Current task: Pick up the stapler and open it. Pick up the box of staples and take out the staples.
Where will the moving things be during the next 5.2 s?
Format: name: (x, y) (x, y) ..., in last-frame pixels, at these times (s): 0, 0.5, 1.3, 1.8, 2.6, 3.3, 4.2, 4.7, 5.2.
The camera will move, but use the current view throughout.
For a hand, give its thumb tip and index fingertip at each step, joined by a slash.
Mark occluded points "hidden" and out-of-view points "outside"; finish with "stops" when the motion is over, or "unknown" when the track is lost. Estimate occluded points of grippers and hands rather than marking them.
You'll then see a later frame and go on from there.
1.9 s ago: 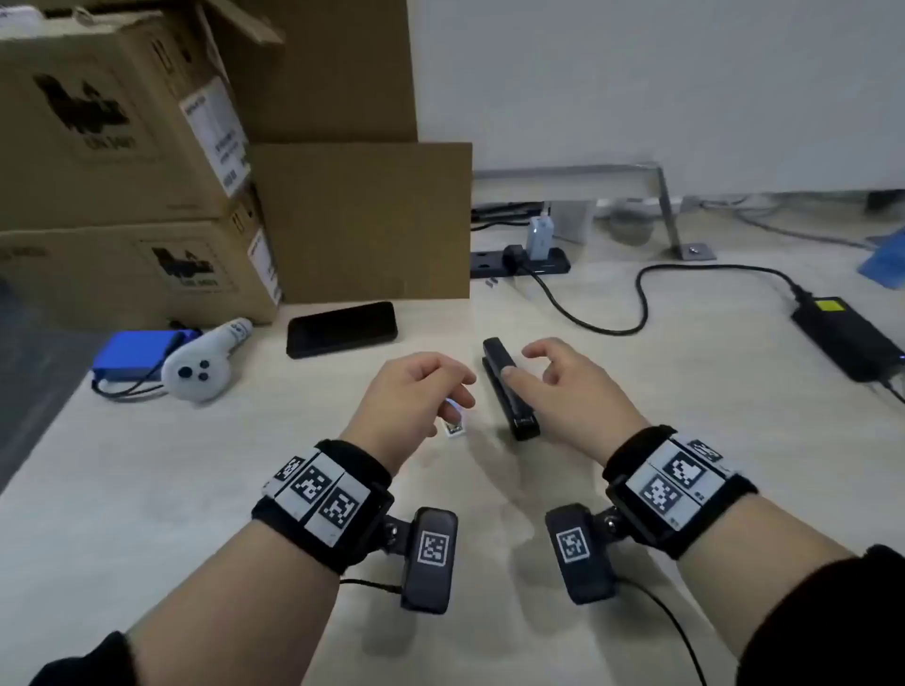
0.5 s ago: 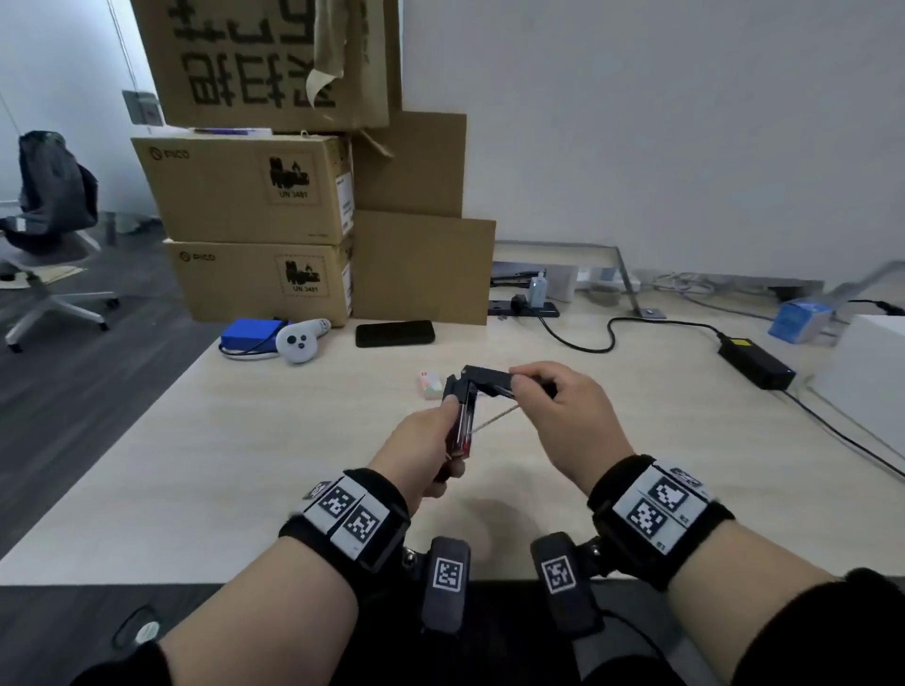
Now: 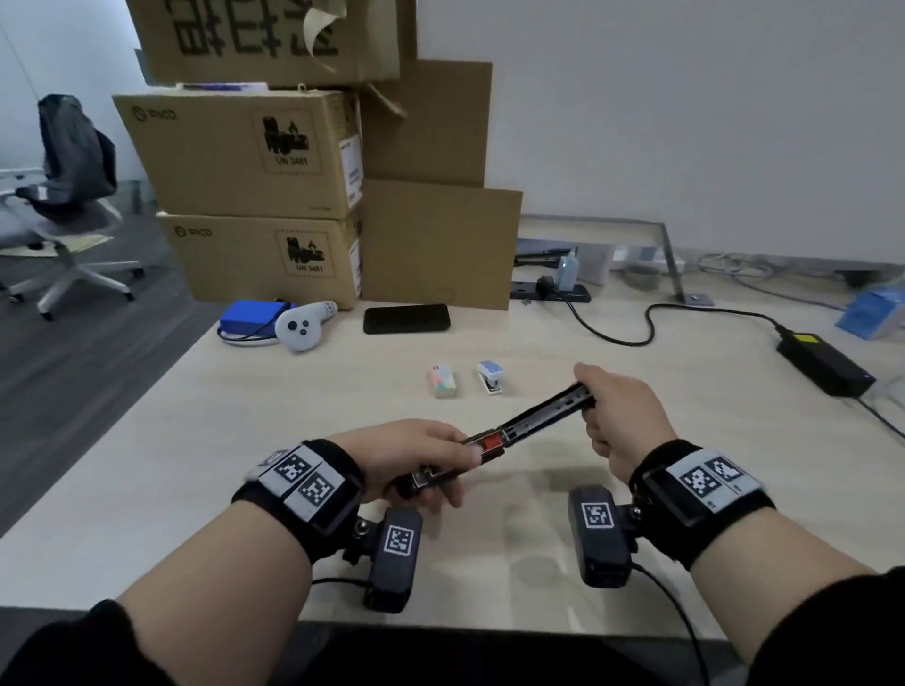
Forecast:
small blue and white stapler: (491, 376) (491, 376) (492, 371) (454, 369) (455, 378) (440, 412) hidden hidden (453, 411)
colorful staple box: (443, 379) (443, 379) (443, 379) hidden hidden (433, 370) (459, 427) (465, 439) (465, 457)
left hand: (483, 455)/(475, 462) (462, 439)/(469, 430) (469, 442)/(469, 434) (472, 378)/(444, 349) (432, 383)/(439, 370) (431, 411)/(420, 411) (453, 461)/(451, 401) (465, 468)/(460, 401) (446, 472)/(472, 441)
right hand: (578, 369)/(602, 394) (584, 394)/(594, 416) (490, 376)/(494, 370) (469, 361)/(473, 369) (488, 362)/(476, 372) (434, 380)/(425, 377) (455, 434)/(429, 422) (479, 419)/(463, 407) (485, 441)/(492, 443)

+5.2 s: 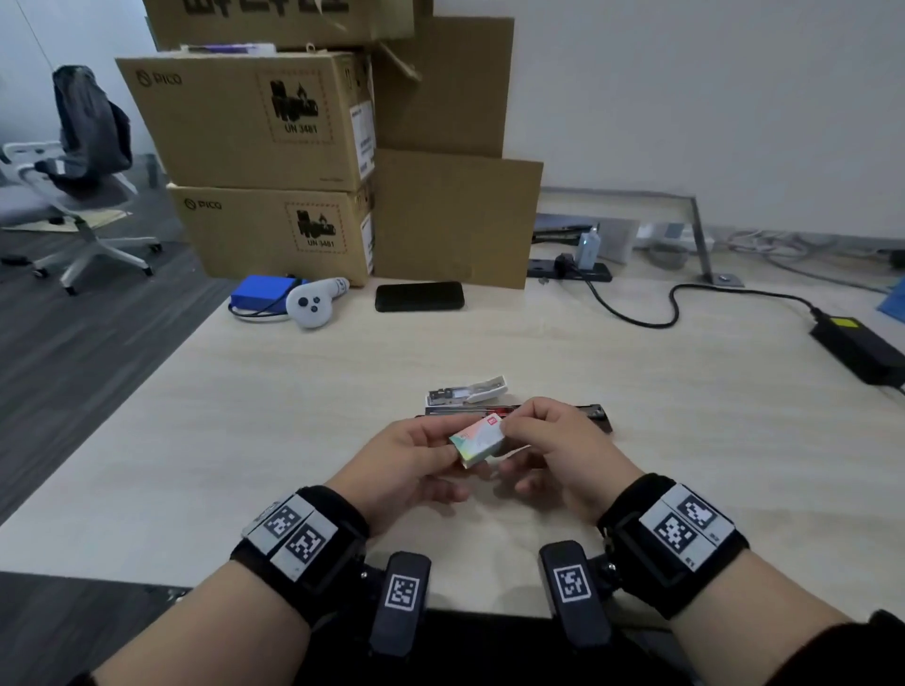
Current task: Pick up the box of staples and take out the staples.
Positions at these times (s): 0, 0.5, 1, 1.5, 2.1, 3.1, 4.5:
left hand: (458, 455)/(485, 424) (462, 440)/(474, 429) (459, 437)/(471, 426) stops
right hand: (499, 425)/(505, 427) (505, 422)/(499, 423) (507, 431)/(500, 435) (498, 426)/(507, 451) (502, 447)/(509, 449) (513, 451)/(530, 454) (505, 436)/(505, 419)

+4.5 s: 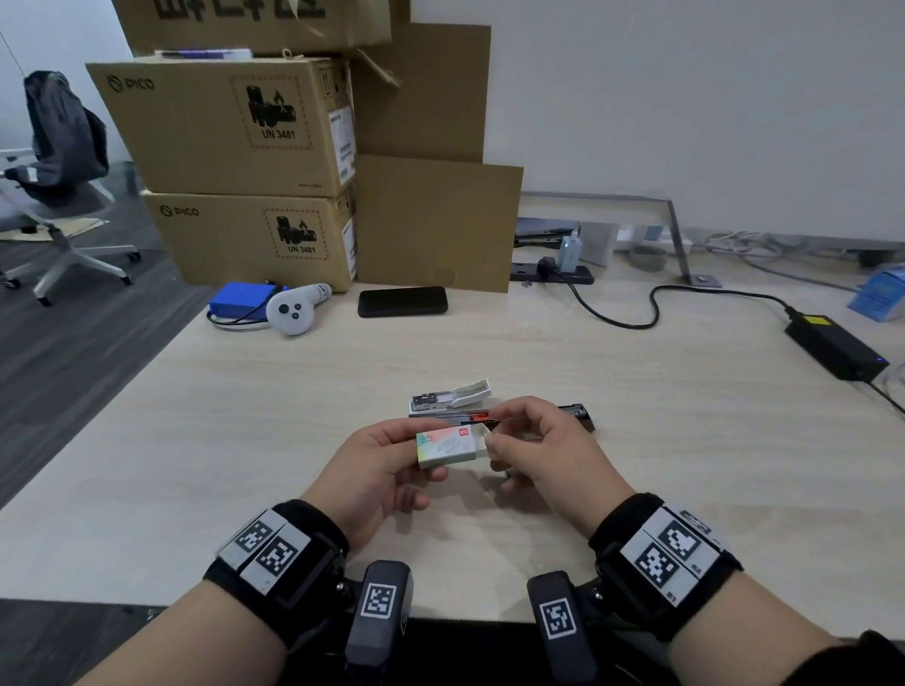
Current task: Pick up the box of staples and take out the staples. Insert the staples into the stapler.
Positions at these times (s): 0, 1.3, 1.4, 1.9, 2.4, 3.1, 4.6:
black stapler: (502, 419) (502, 419) (502, 419) (502, 419) (502, 419) (502, 419) (446, 433)
colorful staple box: (448, 446) (454, 449) (454, 449) (406, 425) (364, 410) hidden (353, 408)
strip of staples: hidden hidden hidden (515, 474) (516, 466) (517, 455) hidden
left hand: (437, 444)/(454, 431) (438, 447)/(456, 435) (424, 451)/(454, 435) (387, 422)/(393, 409) (341, 400)/(352, 396) (406, 400)/(422, 402) (433, 445)/(437, 436)
right hand: (488, 440)/(488, 422) (483, 439)/(481, 429) (479, 439)/(481, 431) (492, 417)/(495, 426) (493, 410)/(487, 422) (514, 451)/(517, 445) (449, 416)/(441, 418)

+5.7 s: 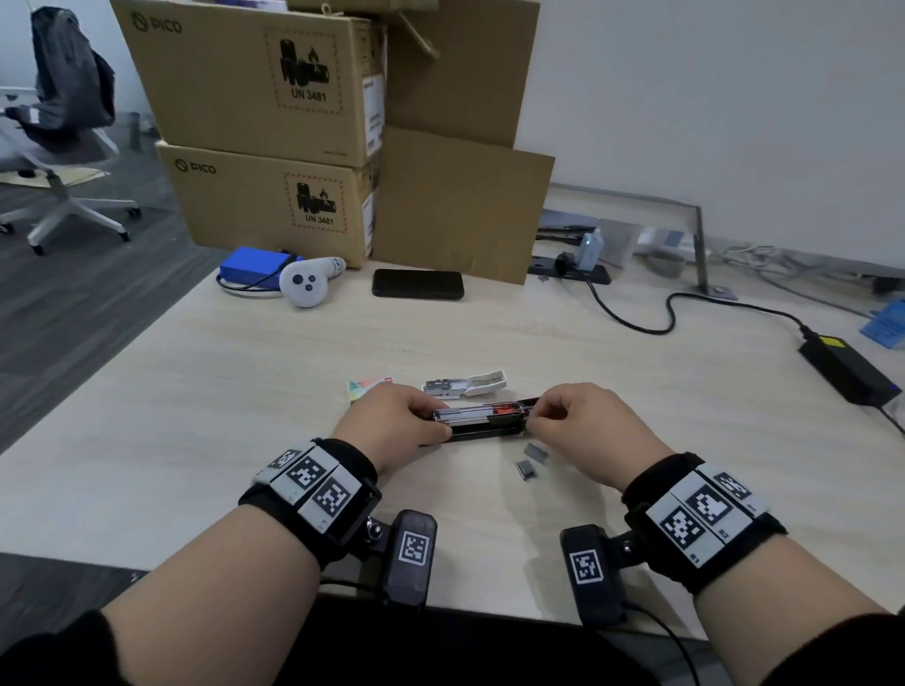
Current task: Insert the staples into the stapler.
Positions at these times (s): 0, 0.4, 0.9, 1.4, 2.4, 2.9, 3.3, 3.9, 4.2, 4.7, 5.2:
black stapler: (495, 420) (514, 418) (479, 421) (464, 414) stops
small blue and white stapler: (464, 385) (464, 385) (464, 385) (464, 385) (453, 395) (454, 396) (453, 397) (466, 390) (458, 388) (443, 389) (449, 385)
strip of staples: (536, 453) (531, 455) (491, 380) (473, 353) (448, 381) (448, 384) (441, 387) hidden hidden hidden hidden
left hand: (448, 430)/(451, 414) (452, 428)/(454, 419) (455, 432)/(456, 424) (413, 376)/(421, 382) (433, 393)/(437, 392) (431, 395)/(435, 392) (435, 398)/(436, 392) (433, 394)/(435, 392) (431, 394)/(436, 393) (433, 370)/(438, 380) (439, 371)/(434, 376)
right hand: (535, 421)/(528, 431) (534, 454)/(537, 454) (495, 391)/(487, 389) (465, 366)/(463, 354) (459, 370)/(451, 372) (462, 374)/(454, 380) (446, 379)/(448, 377) (487, 370)/(492, 371) (465, 375)/(465, 365) (441, 389)/(436, 389) (442, 388)/(437, 380)

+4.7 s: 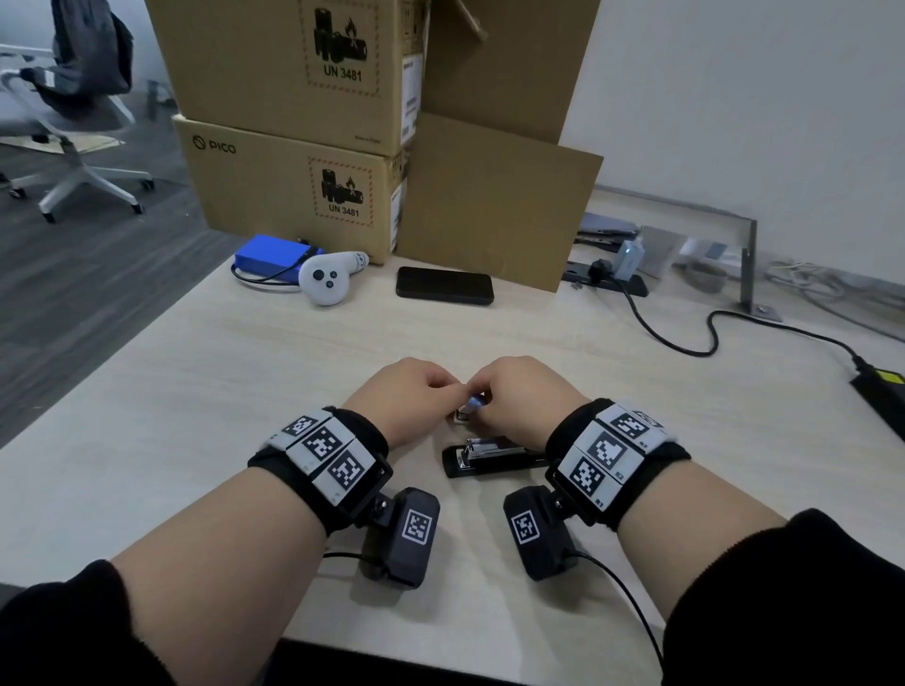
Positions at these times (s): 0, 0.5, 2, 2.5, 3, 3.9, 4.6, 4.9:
black stapler: (498, 457) (498, 457) (532, 462) (524, 462) (522, 464) (516, 466) (560, 458) (534, 465)
strip of staples: (557, 499) (557, 499) (557, 499) (557, 499) (557, 499) (557, 499) (555, 453) (554, 433)
left hand: (464, 388)/(468, 398) (470, 390)/(463, 394) (486, 465)/(502, 454) stops
right hand: (472, 410)/(465, 408) (473, 410)/(467, 399) (556, 459)/(559, 467) (543, 430)/(544, 444) (541, 433)/(544, 446) (520, 438)/(536, 464) (561, 492)/(556, 484) (557, 438)/(552, 432)

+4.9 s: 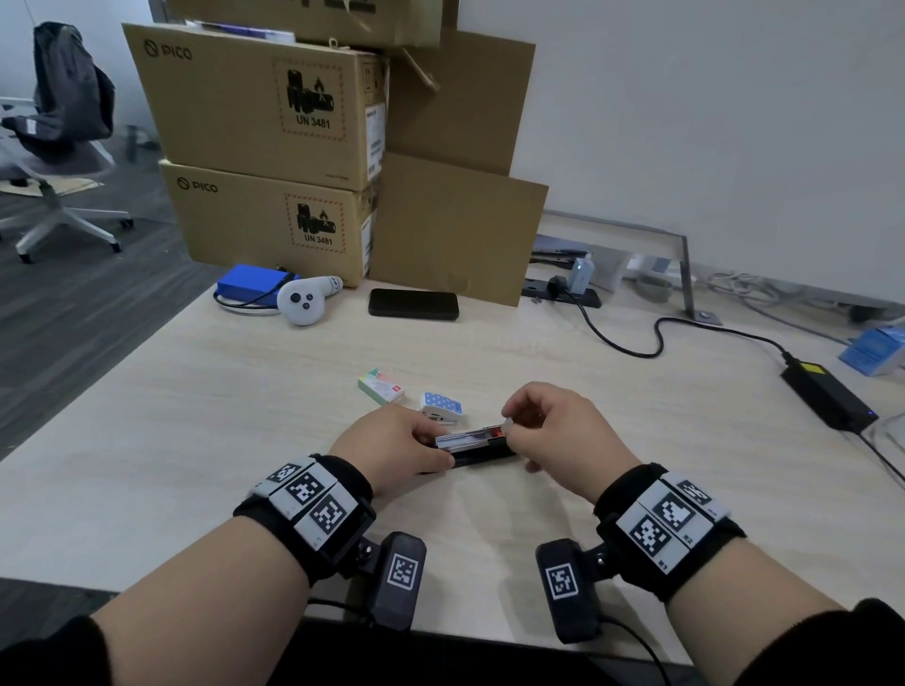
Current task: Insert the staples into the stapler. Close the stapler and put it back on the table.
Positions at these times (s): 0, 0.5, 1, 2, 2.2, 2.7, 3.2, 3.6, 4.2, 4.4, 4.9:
black stapler: (484, 446) (478, 446) (479, 448) (513, 439) (509, 439) (513, 441) (453, 443) (450, 451) (494, 440) (494, 438) (505, 393)
strip of staples: (506, 423) (490, 427) (483, 435) hidden hidden hidden hidden hidden hidden hidden hidden
left hand: (451, 457)/(465, 446) (453, 457)/(466, 443) (453, 458)/(467, 443) (453, 460)/(460, 456) (452, 456)/(458, 451) (453, 457)/(458, 455) (448, 463)/(461, 444) (443, 422)/(448, 453) (365, 386)/(389, 369) (384, 385)/(401, 387) (462, 384)/(428, 396)
right hand: (509, 427)/(504, 422) (488, 424)/(487, 420) (490, 435)/(483, 426) (582, 402)/(584, 390) (568, 416)/(571, 421) (563, 360)/(560, 360) (444, 443)/(435, 430) (445, 444)/(426, 422) (515, 420)/(488, 406) (476, 421)/(487, 414) (496, 400)/(483, 385)

